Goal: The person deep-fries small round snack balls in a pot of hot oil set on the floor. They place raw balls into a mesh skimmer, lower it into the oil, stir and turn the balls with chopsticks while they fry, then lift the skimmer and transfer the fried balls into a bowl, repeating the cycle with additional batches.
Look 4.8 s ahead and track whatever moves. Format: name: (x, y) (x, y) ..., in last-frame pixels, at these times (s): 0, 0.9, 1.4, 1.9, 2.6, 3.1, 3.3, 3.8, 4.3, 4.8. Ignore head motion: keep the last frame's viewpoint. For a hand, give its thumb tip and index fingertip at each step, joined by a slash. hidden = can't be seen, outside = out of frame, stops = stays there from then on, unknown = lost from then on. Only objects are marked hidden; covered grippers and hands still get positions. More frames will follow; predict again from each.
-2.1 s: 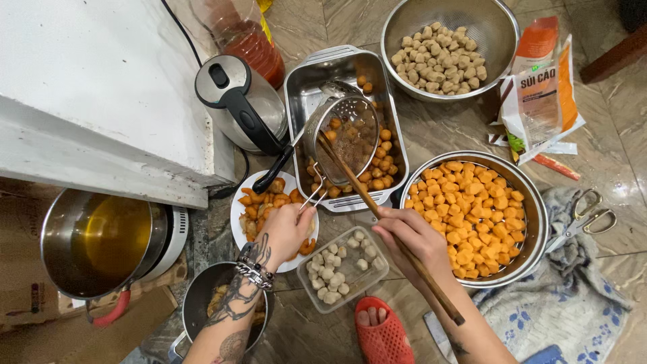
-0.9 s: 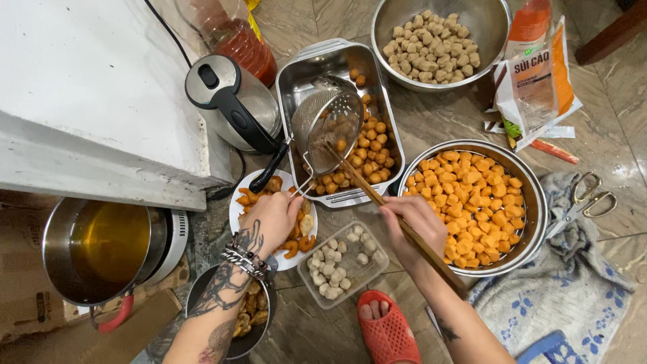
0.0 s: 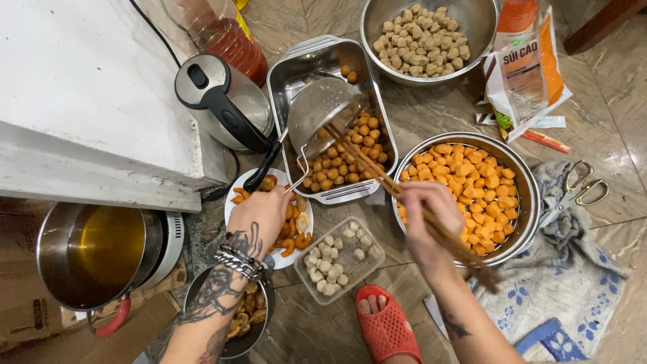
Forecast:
metal mesh skimmer: (323, 116) (273, 93) (287, 206) (248, 222) (222, 238) (232, 238) (239, 235) (254, 232) (244, 231) (241, 229)
pair of long wooden chopsticks: (406, 202) (501, 243) (499, 215) (481, 214) stops
clear plastic container: (339, 260) (339, 260) (339, 260) (339, 260) (327, 270) (347, 273) (328, 275) (320, 290) (286, 330) (319, 282)
left hand: (290, 195)/(277, 202) (254, 200)/(256, 221) (188, 292)/(195, 340) (164, 332)/outside (163, 352)/outside (173, 345)/outside (181, 342)/(207, 362) (190, 338)/(213, 360) (184, 341)/(210, 360) (184, 341)/(208, 360)
right hand: (408, 193)/(403, 195) (508, 251)/(496, 235) (503, 251)/(480, 233) (500, 242)/(467, 221) (338, 252)/(351, 254) (366, 252)/(375, 244) (337, 266)/(340, 244) (278, 289)/(296, 265) (251, 316)/(267, 310) (294, 275)/(304, 281)

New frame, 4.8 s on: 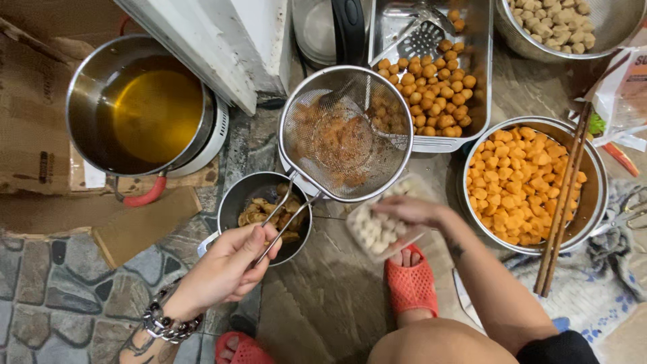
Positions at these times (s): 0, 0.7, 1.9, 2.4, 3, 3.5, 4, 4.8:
metal mesh skimmer: (346, 133) (359, 141) (351, 154) (368, 174) (356, 165) (325, 136) (331, 139) (343, 152)
clear plastic container: (390, 217) (410, 211) (420, 217) (420, 217) (420, 217) (422, 211) (408, 214) (402, 217)
handful of white snack balls: hidden (383, 225) (420, 225) (387, 163) (363, 171) (338, 143) (345, 148) (351, 160)
handful of white snack balls: hidden hidden hidden hidden hidden hidden (387, 224) (402, 218)
left hand: (258, 228)/(272, 256) (277, 230)/(286, 256) (283, 234)/(290, 258) (290, 236)/(305, 268) (276, 241)/(292, 272) (252, 233)/(277, 257) (257, 233)/(281, 260) (274, 236)/(292, 262)
right hand: (362, 204)/(359, 215) (356, 241)/(369, 206) (390, 218)/(388, 215) (382, 185)/(384, 161) (425, 203)/(431, 192) (383, 227)/(402, 188) (379, 195)/(370, 216) (373, 199)/(376, 216)

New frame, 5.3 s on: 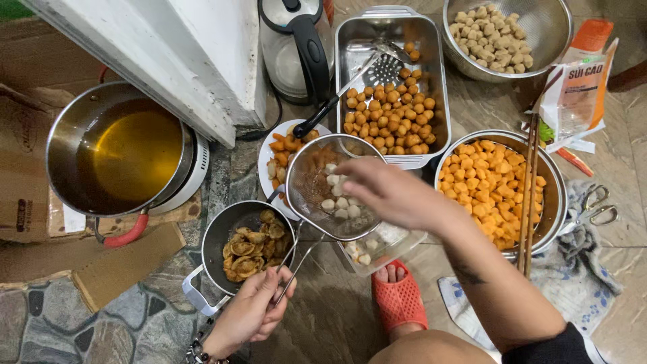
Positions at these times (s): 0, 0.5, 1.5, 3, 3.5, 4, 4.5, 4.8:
metal mesh skimmer: (332, 187) (315, 169) (327, 146) (332, 176) (314, 162) (288, 148) (291, 151) (289, 154)
clear plastic container: (382, 241) (382, 241) (376, 226) (369, 230) (369, 230) (369, 230) (367, 236) (353, 266)
handful of white snack balls: hidden hidden (353, 229) (343, 179) hidden hidden hidden hidden
handful of white snack balls: hidden hidden hidden hidden (346, 238) (346, 238) (347, 253) (346, 286)
left hand: (271, 266)/(287, 294) (251, 257)/(272, 283) (242, 225)/(260, 260) (267, 246)/(280, 277) (247, 243)/(262, 272) (222, 238)/(247, 266) (224, 240)/(247, 270) (221, 243)/(244, 272)
right hand: (344, 188)/(340, 175) (371, 210)/(378, 198) (368, 198)/(342, 208) (344, 194)/(338, 172) (395, 198)/(389, 196) (375, 226)/(368, 212) (329, 242)/(331, 249) (314, 281)/(325, 295)

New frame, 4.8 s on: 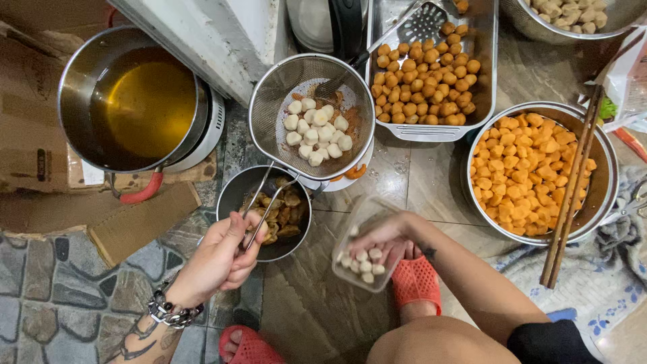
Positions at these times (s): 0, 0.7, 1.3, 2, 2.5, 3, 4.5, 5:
metal mesh skimmer: (311, 117) (323, 119) (367, 145) (330, 116) (359, 132) (344, 109) (345, 122) (275, 122)
clear plastic container: (372, 243) (411, 180) stops
handful of white snack balls: (364, 262) (412, 194) hidden hidden hidden hidden hidden hidden
handful of white snack balls: hidden hidden hidden (384, 194) (384, 194) (384, 194) (451, 134) hidden
left hand: (236, 209)/(259, 241) (249, 210)/(268, 240) (289, 220)/(301, 251) (252, 210)/(273, 240) (282, 208)/(294, 239) (259, 201)/(279, 233) (271, 208)/(286, 238) (185, 247)/(224, 271)
right hand: (330, 254)/(340, 268) (382, 169)/(378, 184) (428, 132)/(420, 130) (404, 183)/(397, 165) (428, 142)/(426, 120) (413, 171)/(409, 161) (442, 132)/(434, 110) (355, 91)/(352, 76)

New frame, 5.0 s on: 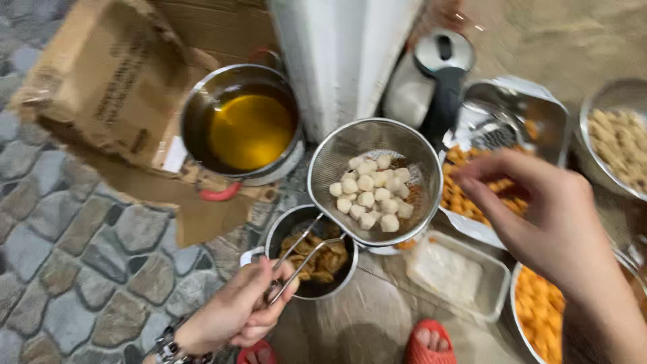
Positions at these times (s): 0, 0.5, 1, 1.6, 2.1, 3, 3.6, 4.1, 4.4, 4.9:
metal mesh skimmer: (375, 182) (216, 113) (229, 116) (230, 124) (223, 121) (224, 127) (228, 125) (225, 125) (224, 126) (228, 123)
left hand: (266, 259)/(285, 292) (198, 188)/(226, 204) (246, 181)/(267, 188) (165, 224)/(186, 230) (136, 231)/(164, 241) (131, 231)/(153, 236) (124, 239)/(146, 242) (131, 241)/(151, 246) (134, 242)/(152, 246) (140, 247)/(157, 252)
right hand: (468, 186)/(467, 174) (428, 238)/(430, 234) (384, 248)/(385, 243) (267, 180)/(260, 197) (266, 178)/(260, 202) (264, 183)/(257, 204) (268, 183)/(257, 199) (260, 183)/(252, 203) (258, 184)/(251, 205) (265, 183)/(259, 203)

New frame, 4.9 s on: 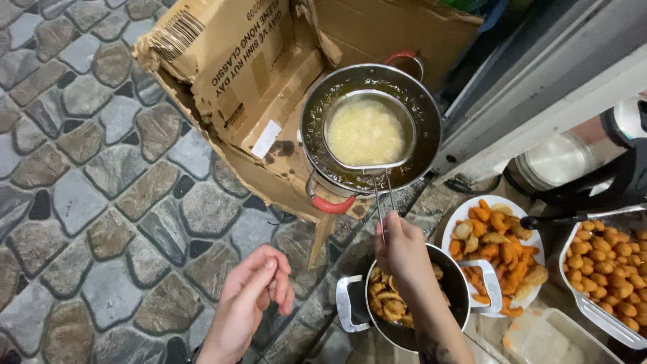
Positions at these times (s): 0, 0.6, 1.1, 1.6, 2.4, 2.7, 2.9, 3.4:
left hand: (269, 259)/(285, 269) (274, 265)/(287, 276) (281, 268)/(292, 281) (291, 271)/(302, 283) (292, 272)/(303, 284) (292, 273)/(304, 284) stops

